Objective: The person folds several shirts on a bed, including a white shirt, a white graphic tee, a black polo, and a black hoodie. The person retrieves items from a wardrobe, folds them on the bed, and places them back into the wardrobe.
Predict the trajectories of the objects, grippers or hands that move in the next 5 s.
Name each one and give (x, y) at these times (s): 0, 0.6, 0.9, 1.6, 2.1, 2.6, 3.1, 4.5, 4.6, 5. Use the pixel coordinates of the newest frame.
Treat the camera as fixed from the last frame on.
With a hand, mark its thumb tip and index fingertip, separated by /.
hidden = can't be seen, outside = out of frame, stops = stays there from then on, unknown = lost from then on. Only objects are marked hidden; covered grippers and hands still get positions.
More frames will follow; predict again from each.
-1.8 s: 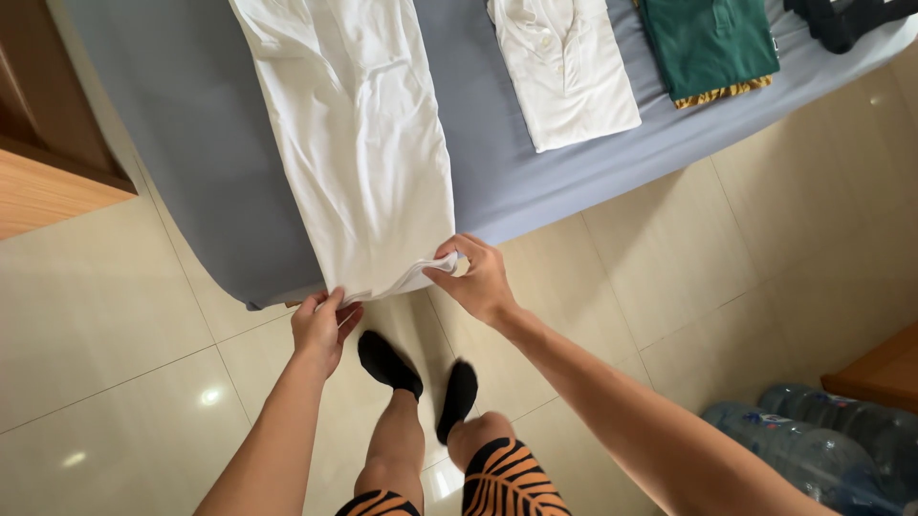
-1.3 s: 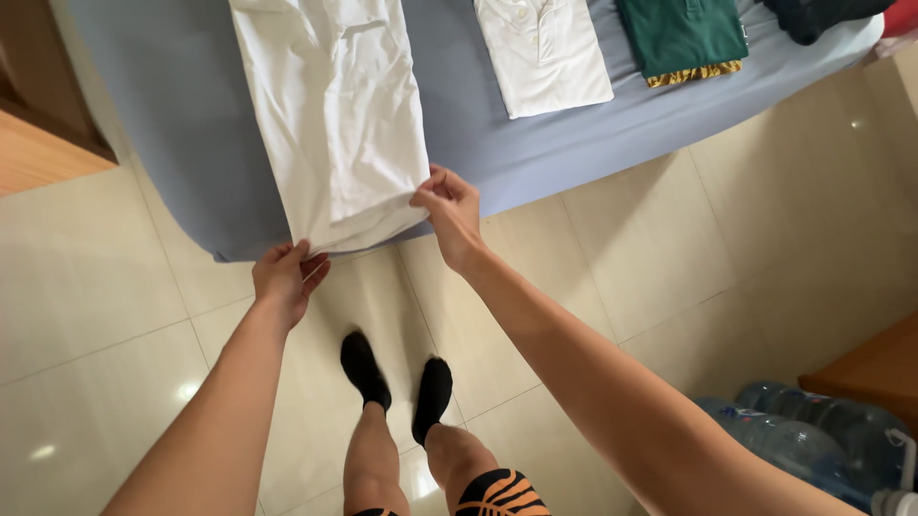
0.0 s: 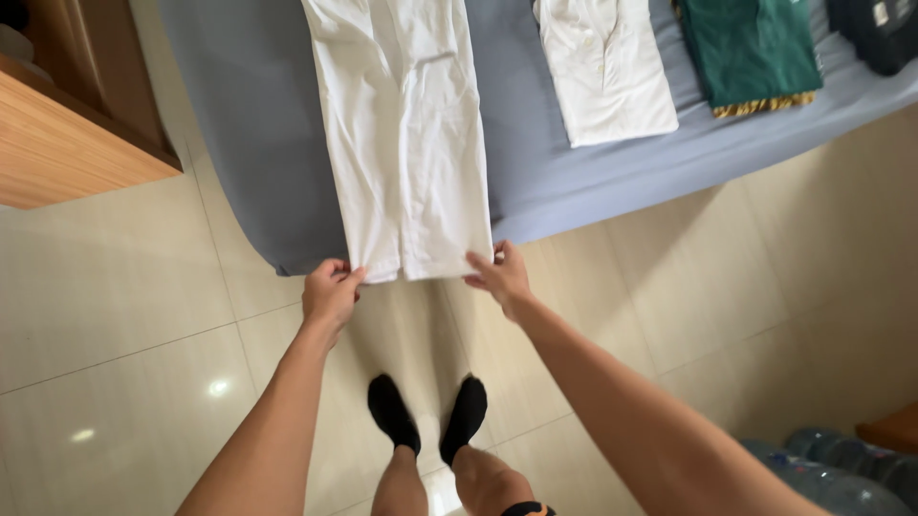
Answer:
plain white T-shirt: (404, 115) (404, 116) (404, 116) (405, 108) (403, 111) (405, 109) (400, 115) (402, 126) (397, 104) (394, 41)
left hand: (363, 273)/(355, 272) (324, 134)/(320, 143) (335, 14)/(336, 34) (348, 5)/(341, 33) (348, 38)/(326, 29) (342, 37)/(326, 16) (367, 185)/(341, 148) (344, 251)/(326, 227) (341, 210)/(340, 215) outside
right hand: (471, 252)/(489, 253) (422, 72)/(421, 68) outside outside outside (376, 22)/outside (422, 120)/(428, 83) (485, 260)/(502, 229) (487, 210)/(478, 211) outside

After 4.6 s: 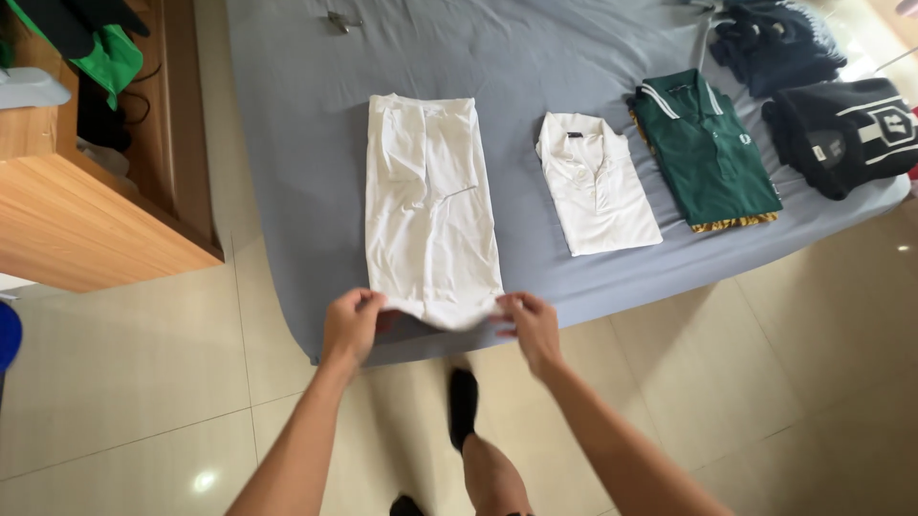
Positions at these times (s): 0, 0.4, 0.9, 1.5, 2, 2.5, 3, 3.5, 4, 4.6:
plain white T-shirt: (430, 212) (431, 159) (420, 166) (419, 155) outside (444, 152) (437, 179) (395, 218) (401, 201) (389, 201)
left hand: (388, 298)/(385, 302) (370, 108)/(373, 120) (376, 82)/(374, 85) (387, 92)/(378, 89) outside (360, 177)/(359, 178) (362, 185)/(354, 188) (319, 218)/(321, 241) (338, 166)/(331, 166) (301, 167)/(303, 185)
right hand: (507, 300)/(499, 300) (488, 98)/(490, 108) (467, 95)/(472, 107) (459, 82)/(466, 90) (534, 14)/outside (481, 224)/(478, 206) (449, 233)/(459, 241) (426, 153)/(430, 147) (472, 175)/(474, 195) (477, 179)/(484, 197)

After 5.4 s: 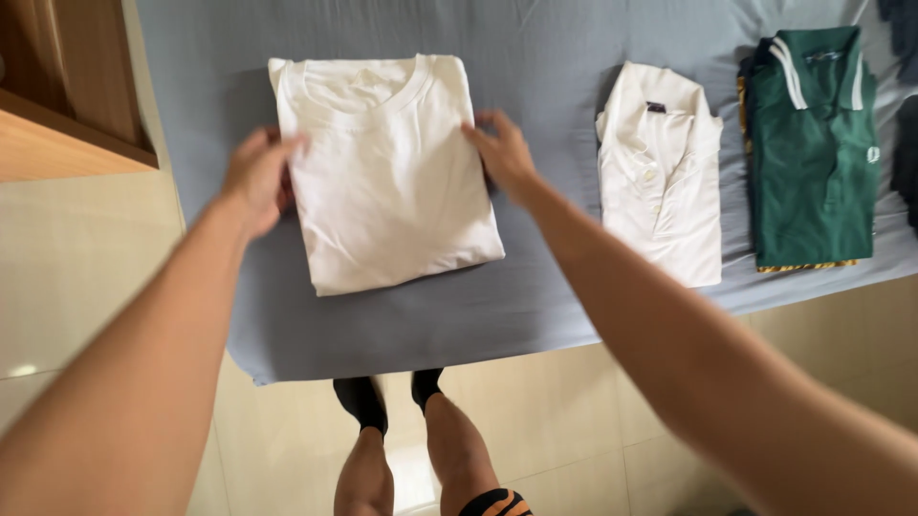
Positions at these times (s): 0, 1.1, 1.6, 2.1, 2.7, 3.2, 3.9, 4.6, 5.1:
plain white T-shirt: (387, 172) (659, 180) (657, 188) (666, 190) (651, 174) stops
left hand: (300, 137)/(292, 130) (652, 178)/(635, 143) (640, 221)/(613, 216) (653, 278)/(619, 253) outside outside outside outside outside
right hand: (455, 126)/(465, 121) (735, 190)/(730, 195) (745, 214)/(730, 227) (739, 258)/(745, 248) outside outside outside outside outside

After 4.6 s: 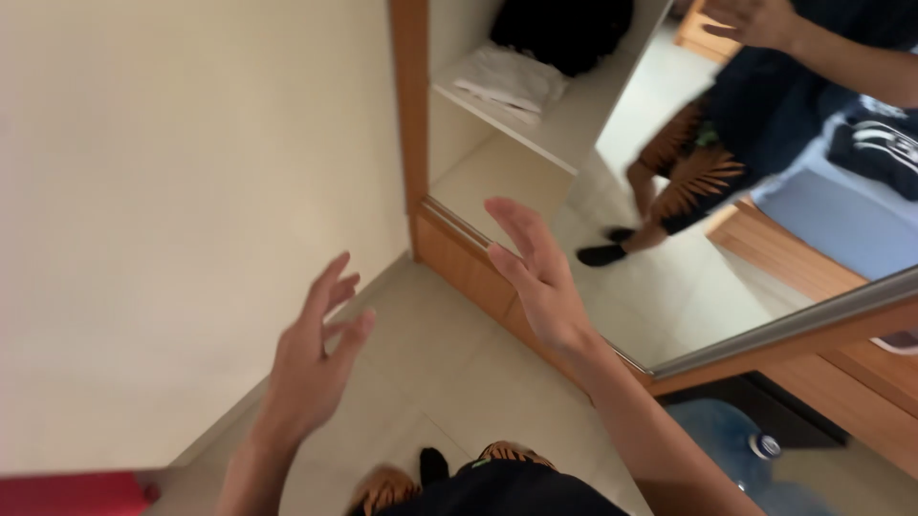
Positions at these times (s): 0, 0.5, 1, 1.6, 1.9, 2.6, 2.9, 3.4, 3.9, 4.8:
white Kickers lettered T-shirt: (509, 82) (509, 82) (515, 77) (507, 63) outside (568, 210) (625, 354) outside outside hidden
left hand: (369, 311)/(348, 254) (481, 84)/(488, 60) (501, 99)/(513, 80) (505, 64)/(507, 55) outside (503, 178)/(525, 167) (678, 260)/(663, 301) outside outside outside
right hand: (495, 254)/(494, 205) (494, 92)/(514, 69) (501, 70)/(526, 67) (473, 96)/(496, 98) (505, 75)/(512, 81) (604, 258)/(586, 262) (638, 379)/(640, 389) outside outside unknown

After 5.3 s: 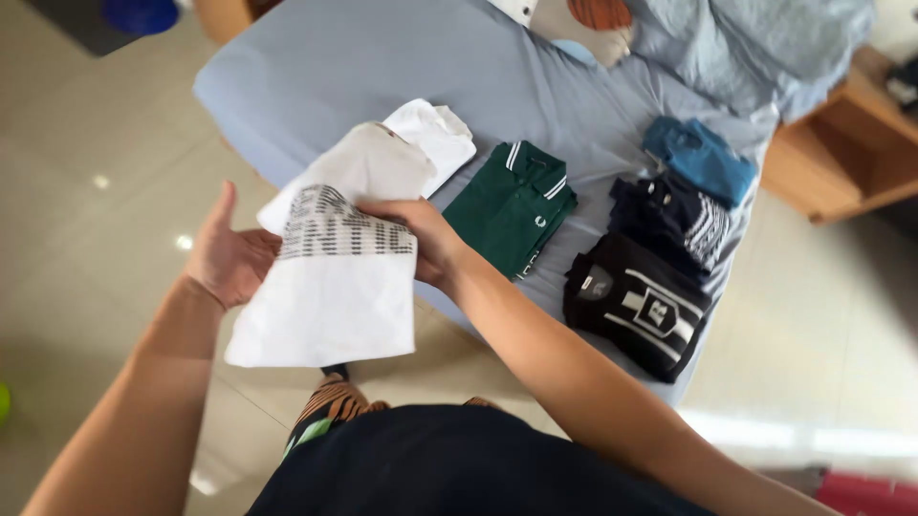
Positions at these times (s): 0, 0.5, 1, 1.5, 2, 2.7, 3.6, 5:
white Kickers lettered T-shirt: (337, 251) (355, 157) (424, 93) (424, 129) (421, 144) (416, 144) stops
left hand: (216, 184)/(285, 235) (331, 97)/(346, 137) (409, 51)/(413, 63) (377, 122)/(378, 127) (404, 116)/(401, 123) (369, 147)/(367, 145) (689, 93)/(718, 149) outside
right hand: (364, 210)/(364, 198) (388, 131)/(397, 137) (450, 92)/(461, 97) (432, 163)/(440, 167) (451, 152)/(453, 162) (417, 188)/(423, 197) (668, 377)/(704, 369) outside

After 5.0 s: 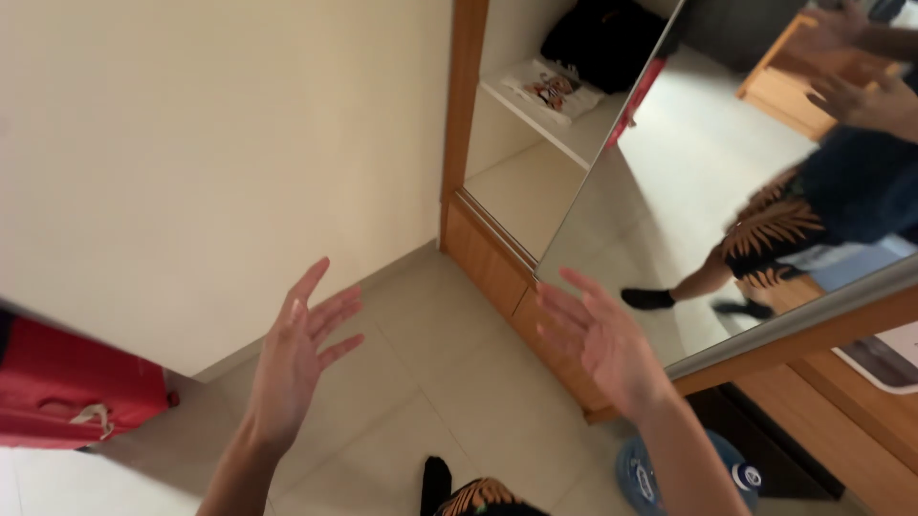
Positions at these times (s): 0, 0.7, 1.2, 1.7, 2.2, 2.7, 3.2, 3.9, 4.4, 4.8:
white teddy bear T-shirt: (551, 90) (551, 90) (549, 110) (539, 55) (537, 59) (551, 169) (574, 494) outside outside hidden
left hand: (297, 303)/(324, 262) (423, 19)/(435, 32) (498, 13)/(508, 24) (499, 43)/(502, 72) (517, 72)/(513, 89) (541, 164)/(534, 175) (585, 427)/(586, 426) outside outside unknown
right hand: (592, 297)/(561, 270) (519, 70)/(518, 68) (571, 102)/(599, 112) (552, 34)/(569, 47) (536, 22)/(554, 39) (555, 152)/(587, 169) (580, 506)/outside outside outside unknown

